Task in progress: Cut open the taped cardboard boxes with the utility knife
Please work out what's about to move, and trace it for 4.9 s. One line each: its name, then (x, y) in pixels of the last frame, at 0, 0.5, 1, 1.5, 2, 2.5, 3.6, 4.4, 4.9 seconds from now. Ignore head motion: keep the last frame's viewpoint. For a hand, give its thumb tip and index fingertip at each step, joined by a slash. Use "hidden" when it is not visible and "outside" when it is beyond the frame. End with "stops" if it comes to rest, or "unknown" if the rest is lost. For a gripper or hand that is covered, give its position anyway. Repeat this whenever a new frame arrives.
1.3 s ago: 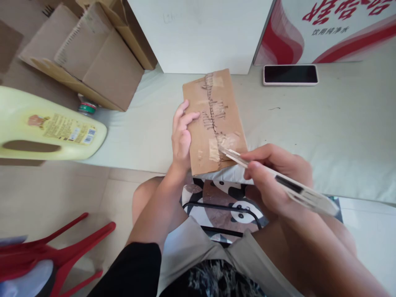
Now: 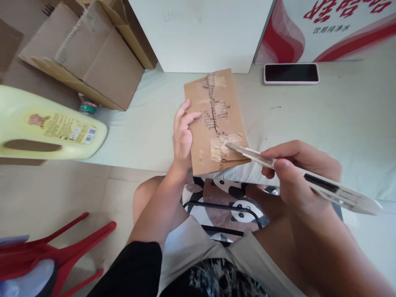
small taped cardboard box: (217, 122) (217, 123) (218, 120) (222, 117) (221, 117) (222, 117) (224, 117) (227, 118) (228, 119)
white utility knife: (306, 179) (292, 179) (300, 178) (309, 171) (282, 167) (285, 172) (287, 169) (286, 184) (320, 178)
left hand: (184, 134)/(200, 117) (183, 135)/(199, 116) (214, 182)/(208, 134) (224, 175)/(218, 139) (224, 172)/(217, 141) (223, 173)/(217, 142) (224, 174)/(219, 145) (224, 174)/(220, 145) (228, 176)/(222, 145)
right hand: (268, 158)/(258, 162) (256, 163)/(249, 165) (271, 167)/(251, 161) (280, 150)/(265, 152) (251, 155)/(249, 151) (249, 158)/(244, 158) (252, 157)/(246, 159) (253, 169)/(251, 176) (286, 166)/(279, 172)

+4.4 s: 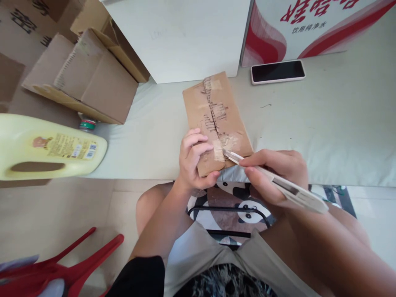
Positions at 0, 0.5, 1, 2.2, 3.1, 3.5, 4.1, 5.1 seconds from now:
small taped cardboard box: (217, 123) (217, 123) (213, 123) (208, 117) (220, 114) (221, 113) (224, 110) (225, 107)
white utility knife: (277, 181) (308, 172) (265, 140) (236, 154) stops
left hand: (219, 177)/(213, 149) (223, 179)/(214, 148) (210, 176)/(197, 145) unknown
right hand: (245, 169)/(243, 176) (276, 163)/(269, 170) (259, 145)/(258, 128) (247, 150)/(252, 112) (254, 139)/(266, 110) (256, 137)/(265, 113) (261, 133)/(264, 118) (263, 133)/(265, 118)

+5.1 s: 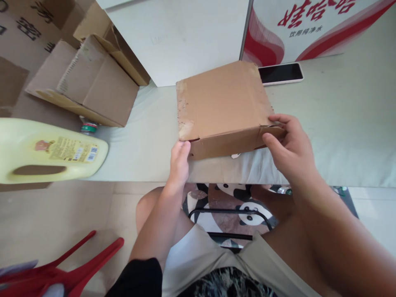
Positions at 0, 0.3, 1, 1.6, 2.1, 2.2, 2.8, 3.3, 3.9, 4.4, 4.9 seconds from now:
left hand: (187, 141)/(193, 141) (200, 143)/(200, 143) (205, 146)/(201, 144) (203, 143)/(202, 142) (203, 143)/(205, 142) (202, 142)/(203, 142) (200, 141)/(201, 142) (199, 140)/(200, 145) stops
right hand: (263, 134)/(265, 120) (261, 137)/(265, 120) (262, 137)/(266, 120) (261, 137)/(270, 116) (267, 137)/(267, 119) (264, 138)/(262, 123) (264, 139)/(261, 127) stops

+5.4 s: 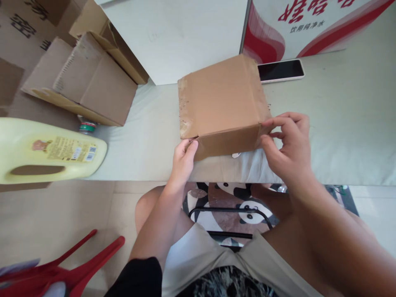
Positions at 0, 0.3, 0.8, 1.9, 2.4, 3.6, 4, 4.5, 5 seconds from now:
small taped cardboard box: (223, 106) (224, 106) (223, 105) (220, 105) (216, 106) (213, 109) stops
left hand: (197, 140)/(200, 143) (196, 140)/(199, 143) (196, 139)/(200, 142) (196, 140)/(199, 143) (197, 140)/(199, 143) (175, 139)/(175, 132) (183, 138)/(178, 129) (185, 137)/(175, 127) (182, 135)/(174, 127)
right hand: (263, 139)/(260, 127) (263, 139)/(260, 127) (264, 139)/(259, 126) (261, 140)/(258, 127) (252, 145)/(252, 114) (252, 144)/(247, 123) (250, 147)/(247, 120) stops

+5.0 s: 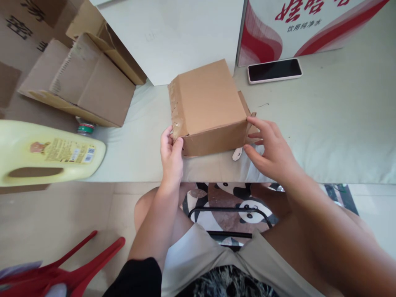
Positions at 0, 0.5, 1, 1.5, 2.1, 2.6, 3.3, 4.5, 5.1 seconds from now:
left hand: (180, 136)/(172, 127) (181, 136)/(176, 129) (181, 136)/(177, 129) (181, 136)/(177, 129) (181, 136)/(178, 130) stops

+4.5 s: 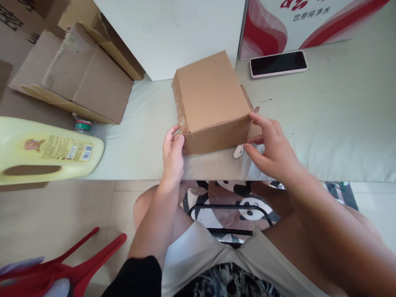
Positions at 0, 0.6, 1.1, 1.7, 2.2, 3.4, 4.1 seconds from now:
left hand: (182, 132)/(180, 127) (182, 132)/(180, 127) (183, 132)/(181, 127) (182, 132)/(183, 128) (182, 133)/(183, 128) (182, 132)/(184, 128) (177, 130)/(170, 125)

